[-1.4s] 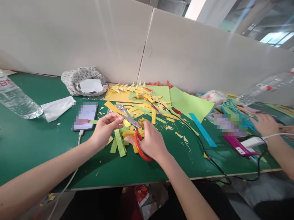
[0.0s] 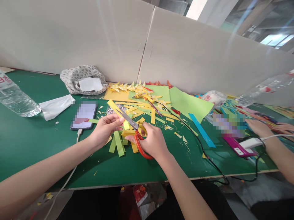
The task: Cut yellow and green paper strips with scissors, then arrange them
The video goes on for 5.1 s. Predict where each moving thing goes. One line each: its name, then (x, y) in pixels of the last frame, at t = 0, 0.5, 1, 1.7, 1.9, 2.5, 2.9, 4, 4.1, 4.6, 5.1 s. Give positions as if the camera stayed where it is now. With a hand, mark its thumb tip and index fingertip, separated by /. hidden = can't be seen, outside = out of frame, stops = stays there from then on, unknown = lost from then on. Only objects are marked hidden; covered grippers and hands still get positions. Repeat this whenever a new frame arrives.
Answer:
orange-handled scissors: (137, 127) (142, 124) (141, 124) (135, 127) (135, 127) (135, 127) (135, 127) (135, 126) (135, 126) (139, 124) (146, 122)
yellow paper strip: (118, 112) (123, 118) (128, 124) (124, 119) (124, 120) (124, 120) (125, 122) (126, 123) (127, 123) (126, 122) (129, 127)
right hand: (130, 135)/(142, 134) (133, 130)/(141, 132) (133, 132)/(138, 130) (129, 136)/(139, 129) (128, 136)/(139, 131) (128, 136)/(141, 135) (128, 136)/(140, 135) (127, 136)/(140, 134) (127, 136)/(139, 134) (131, 132)/(143, 135) (130, 134)/(138, 129)

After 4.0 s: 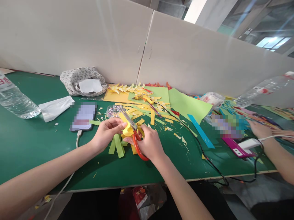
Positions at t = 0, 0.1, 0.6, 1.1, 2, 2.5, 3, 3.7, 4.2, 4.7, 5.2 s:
orange-handled scissors: (135, 128) (135, 128) (138, 125) (146, 123) (149, 123) (154, 120) (156, 115) (160, 112) (163, 111) (144, 123) (155, 119)
yellow paper strip: (126, 125) (126, 125) (126, 123) (128, 128) (131, 121) (130, 123) (131, 127) (128, 124) stops
light green paper strip: hidden hidden hidden hidden hidden hidden hidden (122, 123) (122, 121) (129, 128) (129, 126)
left hand: (126, 124)/(125, 125) (127, 124)/(126, 125) (126, 124)/(125, 124) (127, 125)/(126, 126) (131, 135)/(130, 126) (129, 136)/(127, 130) (127, 134)/(131, 135) (119, 122)/(123, 110) (125, 125)/(130, 121) (125, 121)/(128, 122) (129, 130)/(130, 128)
right hand: (127, 138)/(139, 136) (127, 138)/(139, 135) (130, 134)/(142, 136) (130, 135)/(138, 131) (132, 130)/(142, 128) (140, 126)/(148, 125) (151, 122)/(158, 120) (157, 121)/(161, 119) (160, 117)/(162, 116) (133, 137)/(139, 132) (141, 130)/(148, 128)

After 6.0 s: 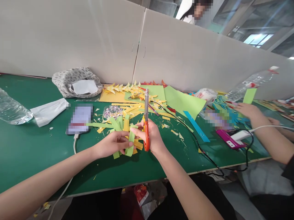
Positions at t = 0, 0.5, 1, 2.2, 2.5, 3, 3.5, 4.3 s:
orange-handled scissors: (146, 120) (149, 119) (149, 118) (160, 112) (160, 112) (153, 119) (154, 117) (158, 115)
light green paper strip: (130, 142) (131, 140) (131, 141) (133, 124) (133, 123) (122, 137) (127, 135) (134, 134)
left hand: (134, 143)/(136, 142) (134, 140)/(137, 142) (134, 140)/(137, 143) (123, 122)/(123, 121) (122, 124)/(123, 122) (130, 132)/(130, 140) (132, 135)/(134, 136) (133, 140)/(132, 136)
right hand: (132, 131)/(140, 126) (134, 130)/(142, 125) (134, 127)/(143, 125) (145, 123)/(154, 119) (146, 122)/(155, 119) (138, 131)/(148, 126) (137, 124)/(147, 123) (141, 123)/(151, 121)

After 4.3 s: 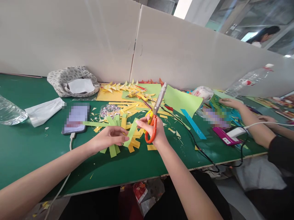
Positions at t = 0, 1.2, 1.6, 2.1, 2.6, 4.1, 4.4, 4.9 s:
orange-handled scissors: (154, 113) (128, 126) (127, 126) (127, 127) (127, 127) (128, 126) (135, 121) (150, 115)
light green paper strip: (130, 133) (116, 120) (115, 120) (116, 121) (117, 121) (118, 126) (119, 128) (126, 137)
left hand: (129, 138)/(129, 135) (113, 116)/(111, 116) (111, 115)/(109, 115) (111, 115)/(110, 116) (112, 115)/(111, 116) (118, 121)/(117, 123) (119, 121)/(118, 122) (128, 137)/(127, 136)
right hand: (137, 121)/(147, 120) (123, 137)/(133, 128) (120, 138)/(133, 130) (120, 137)/(133, 131) (121, 137)/(133, 135) (122, 135)/(134, 134) (129, 129)/(138, 132) (133, 124)/(142, 122)

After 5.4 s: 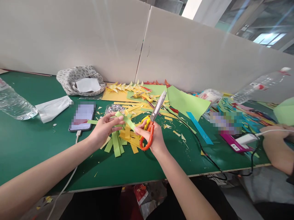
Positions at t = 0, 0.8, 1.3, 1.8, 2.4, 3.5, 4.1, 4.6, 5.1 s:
orange-handled scissors: (153, 119) (136, 126) (136, 128) (136, 127) (140, 122) (142, 101) (138, 99) (147, 117) (149, 121)
light green paper strip: (127, 120) (115, 112) (116, 113) (116, 112) (117, 113) (138, 123) (131, 125) (125, 126) (135, 133)
left hand: (123, 118)/(120, 115) (124, 120)/(123, 123) (124, 121)/(123, 123) (124, 120)/(123, 123) (124, 119)/(121, 122) (124, 123)/(128, 122) (130, 129)/(132, 118) (130, 137)/(131, 115) (133, 136)/(138, 143)
right hand: (135, 128)/(144, 125) (132, 135)/(140, 129) (132, 136)/(141, 132) (132, 136)/(142, 135) (136, 130)/(142, 128) (147, 108)/(147, 104) (126, 111)/(134, 106) (132, 128)/(141, 124) (136, 131)/(145, 126)

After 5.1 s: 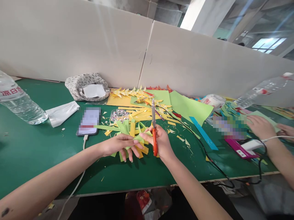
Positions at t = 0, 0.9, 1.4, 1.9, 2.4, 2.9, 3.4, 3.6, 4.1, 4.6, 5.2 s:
orange-handled scissors: (154, 126) (166, 123) (167, 123) (169, 123) (156, 128) (151, 130) (152, 131) (148, 133) (150, 132) (155, 131) (157, 130)
light green paper strip: (140, 138) (143, 131) (142, 134) (145, 132) (137, 149) (136, 143) (135, 141) (136, 142) (135, 143) (135, 145) (133, 129)
left hand: (139, 141)/(144, 148) (135, 133)/(136, 136) (135, 133)/(135, 128) (137, 142)/(135, 146) (139, 146)/(138, 147) (138, 141)/(136, 142) (138, 141)/(135, 142) (139, 141)/(136, 142) (138, 141)/(136, 142) (139, 145)/(136, 146) (134, 130)/(133, 131)
right hand: (141, 137)/(150, 131) (153, 126)/(161, 127) (152, 129)/(160, 128) (154, 127)/(162, 127) (145, 139)/(152, 134) (140, 143)/(148, 136) (141, 141)/(148, 136) (140, 142)/(145, 138) (140, 140)/(145, 136) (141, 137)/(150, 134) (142, 137)/(150, 135)

